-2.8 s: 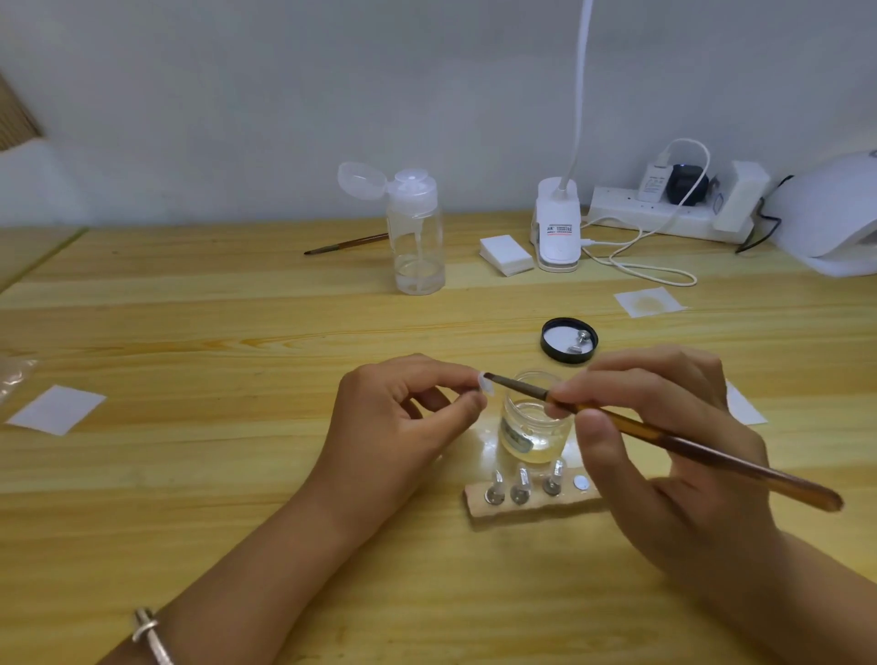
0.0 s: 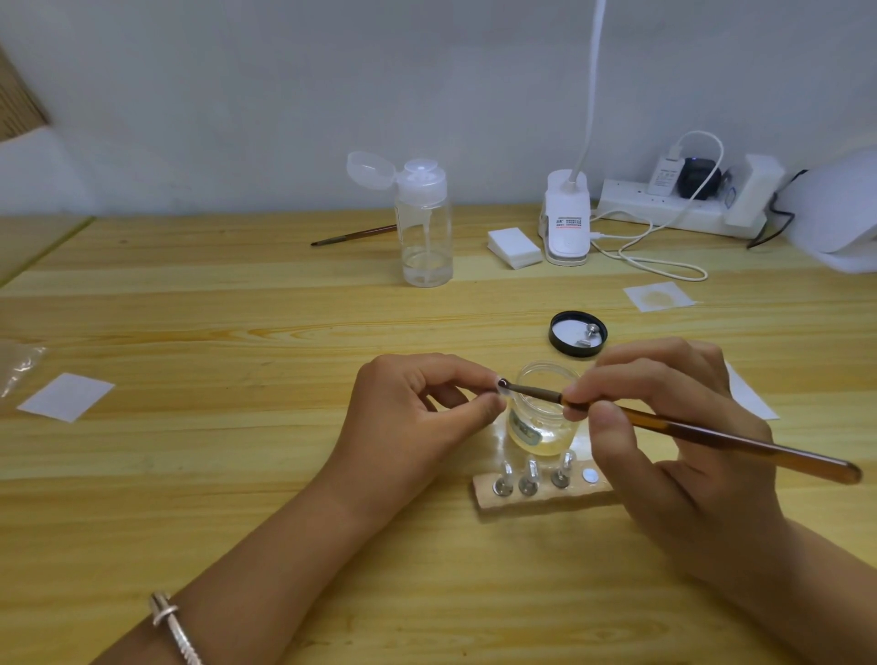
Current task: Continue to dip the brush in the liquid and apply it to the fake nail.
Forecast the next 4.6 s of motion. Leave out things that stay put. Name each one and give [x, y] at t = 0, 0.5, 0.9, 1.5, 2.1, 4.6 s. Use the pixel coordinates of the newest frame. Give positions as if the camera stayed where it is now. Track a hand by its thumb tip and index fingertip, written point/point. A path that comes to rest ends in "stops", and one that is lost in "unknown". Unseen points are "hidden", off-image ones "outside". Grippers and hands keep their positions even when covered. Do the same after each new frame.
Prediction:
brown-handled nail brush: hidden hidden hidden [665, 380] [644, 378] [668, 423]

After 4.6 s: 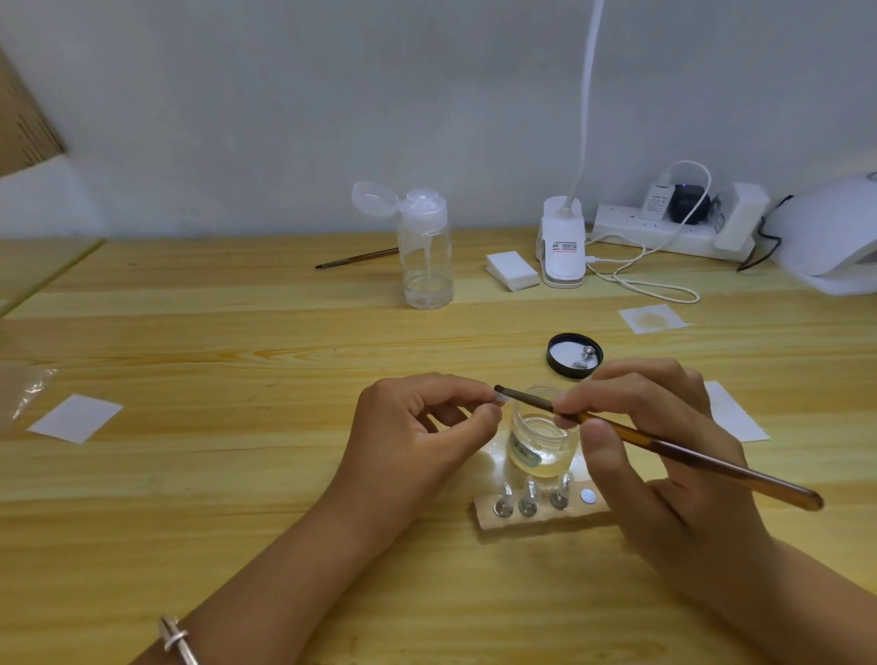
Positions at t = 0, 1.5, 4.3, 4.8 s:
brown-handled nail brush: [660, 446] [678, 466] hidden hidden
left hand: [497, 410]/[509, 402] [504, 396]/[492, 396] unknown
right hand: [541, 406]/[510, 401] [607, 417]/[572, 394] unknown

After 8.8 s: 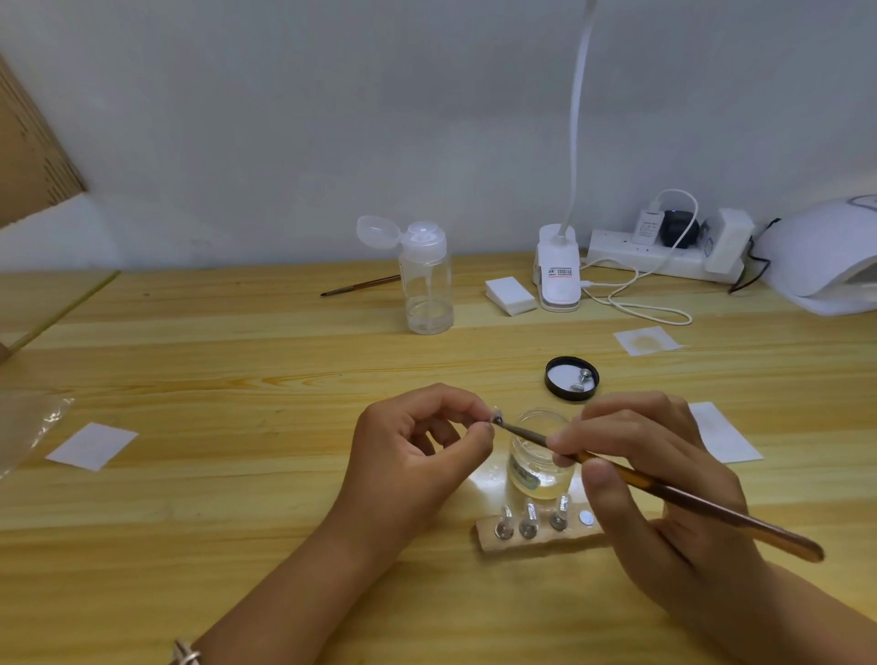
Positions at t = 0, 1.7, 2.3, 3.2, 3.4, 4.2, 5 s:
brown-handled nail brush: [659, 488] hidden [619, 439] [625, 438] [646, 420] [672, 437] [640, 460]
fake nail on small metal stand: [496, 415] [490, 404] [523, 436] [543, 455] [565, 439] [617, 489] [594, 508]
left hand: [492, 429]/[499, 424] [500, 421]/[497, 412] [516, 447]/[520, 435] [537, 463]/[534, 426] [507, 455]/[503, 436] [535, 551]/[507, 525] [535, 553]/[505, 526]

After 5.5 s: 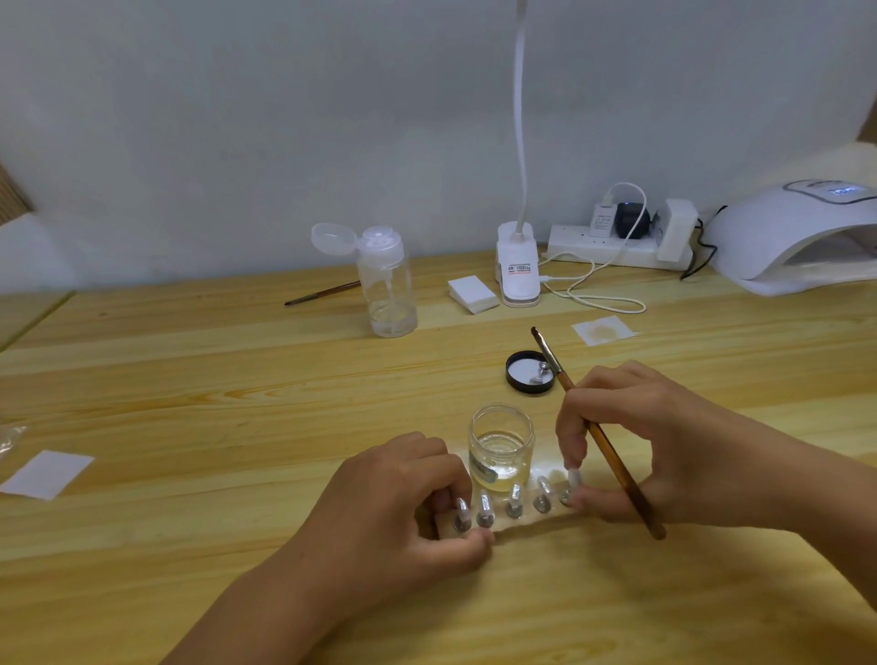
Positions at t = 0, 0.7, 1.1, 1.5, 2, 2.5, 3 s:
brown-handled nail brush: [598, 433] [576, 430] [633, 391] [613, 392] [572, 410] [593, 398] [573, 411]
fake nail on small metal stand: [570, 487] [502, 467] [430, 410] [427, 411] [445, 421] stops
left hand: [493, 540]/[467, 517] [492, 466]/[480, 451] [433, 417]/[452, 421] [434, 421]/[457, 439] [442, 435]/[467, 438] [445, 436]/[471, 439] [449, 437]/[466, 439]
right hand: [571, 517]/[564, 455] [498, 482]/[516, 444] [624, 350]/[578, 368] [589, 355]/[566, 402] [540, 390]/[536, 427] [568, 364]/[552, 409] [546, 386]/[540, 428]

